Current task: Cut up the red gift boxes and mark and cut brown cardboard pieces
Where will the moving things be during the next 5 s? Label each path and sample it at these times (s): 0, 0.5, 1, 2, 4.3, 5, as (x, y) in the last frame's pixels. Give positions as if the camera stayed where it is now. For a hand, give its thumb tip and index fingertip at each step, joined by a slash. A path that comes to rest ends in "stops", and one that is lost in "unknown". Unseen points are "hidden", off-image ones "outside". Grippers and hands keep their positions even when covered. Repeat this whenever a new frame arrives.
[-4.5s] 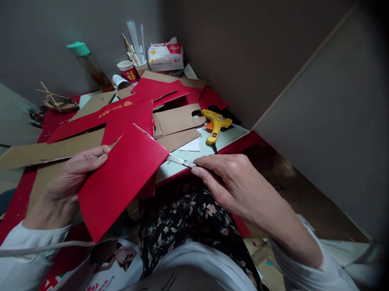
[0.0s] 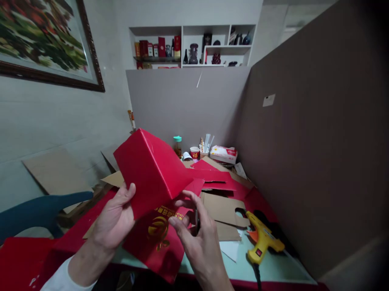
red and brown cardboard sheet: (152, 171) (148, 169) (150, 203) (173, 221) (183, 237) (172, 213)
metal utility knife: (196, 222) (208, 206) (233, 216) (234, 245) (238, 242) (174, 231)
left hand: (137, 186)/(137, 170) (141, 200)/(137, 193) (98, 200)/(129, 178) (149, 222)/(152, 204) unknown
right hand: (172, 216)/(181, 193) (175, 200)/(195, 180) (197, 207)/(195, 196) (204, 241)/(208, 220) (216, 238)/(223, 231) (185, 244)/(178, 236)

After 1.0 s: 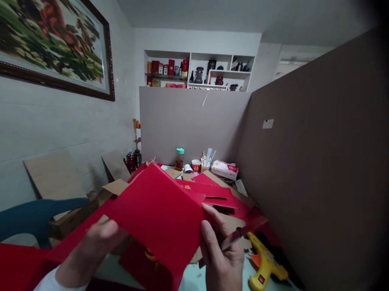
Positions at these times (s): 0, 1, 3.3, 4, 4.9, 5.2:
red and brown cardboard sheet: (159, 214) (177, 236) (184, 254) (175, 227) (180, 222) (186, 224)
metal utility knife: (238, 234) (238, 266) (240, 265) (176, 247) (156, 239) (157, 239)
left hand: (116, 207)/(140, 188) (155, 234)/(157, 216) unknown
right hand: (204, 222)/(200, 211) (208, 259)/(210, 237) (219, 258)/(225, 251) (187, 263)/(180, 253) (174, 270)/(162, 237) (172, 261)/(163, 238)

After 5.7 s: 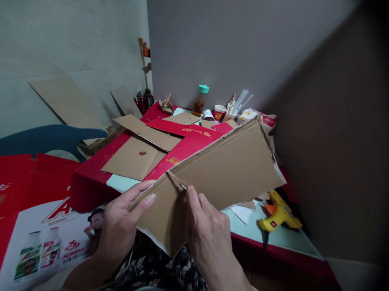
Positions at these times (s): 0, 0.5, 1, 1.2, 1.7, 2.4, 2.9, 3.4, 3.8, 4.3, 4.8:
red and brown cardboard sheet: (213, 173) (206, 166) (210, 174) (213, 164) (216, 179) (215, 169) (213, 178) (218, 180) (214, 192) (234, 159) (231, 164)
metal utility knife: (181, 185) (170, 177) (180, 189) (173, 176) (183, 190) (176, 170) (189, 188) (182, 179) (188, 187) (199, 178) (204, 169)
left hand: (155, 193)/(152, 182) (151, 193)/(147, 181) (152, 191)/(149, 182) (151, 192)/(148, 181) (152, 187)/(152, 179) (148, 182)/(153, 173) (153, 175)/(156, 170) (154, 177)/(149, 175) (166, 178)/(157, 170) (161, 184)/(168, 180) (179, 190)/(196, 189)
right hand: (200, 208)/(189, 186) (185, 203)/(178, 180) (196, 218)/(188, 191) (189, 209)/(181, 181) (198, 224)/(191, 191) (189, 198)/(181, 175) (203, 225)/(193, 194) (197, 214)/(189, 188) (200, 214)/(192, 197) (214, 202)/(199, 184) (216, 203)/(208, 197)

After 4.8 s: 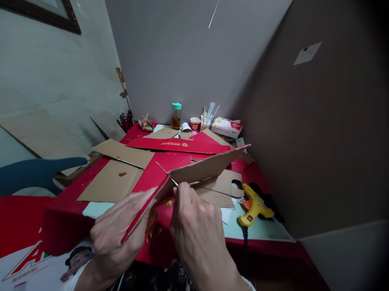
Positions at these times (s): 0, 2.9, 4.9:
red and brown cardboard sheet: (191, 171) (194, 168) (200, 164)
metal utility knife: (172, 179) (183, 198) (182, 175)
left hand: (148, 204)/(160, 200) (152, 205)/(160, 189) (147, 201)/(160, 188)
right hand: (187, 209)/(176, 205) (192, 211)/(192, 227) (183, 178)/(187, 190)

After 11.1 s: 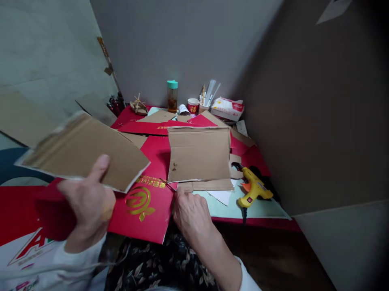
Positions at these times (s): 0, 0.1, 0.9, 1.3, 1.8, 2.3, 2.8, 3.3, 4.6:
red and brown cardboard sheet: (199, 154) (199, 154) (200, 158) (207, 152) (200, 114) (188, 150) (177, 167) (167, 157) (157, 192)
metal utility knife: (170, 188) (172, 187) (190, 179) (195, 183) (296, 119) (255, 125) (245, 144) (236, 146) (207, 157)
smaller brown cardboard offcut: hidden (100, 145) (134, 148) (141, 146) (122, 143) stops
right hand: (181, 202)/(177, 196) (185, 200)/(180, 199) (212, 181)/(202, 171) (214, 174)/(201, 168) (244, 125)/(241, 128) (225, 134)/(223, 144) (213, 149)/(203, 160) (208, 146)/(207, 167) (222, 166)/(212, 162)

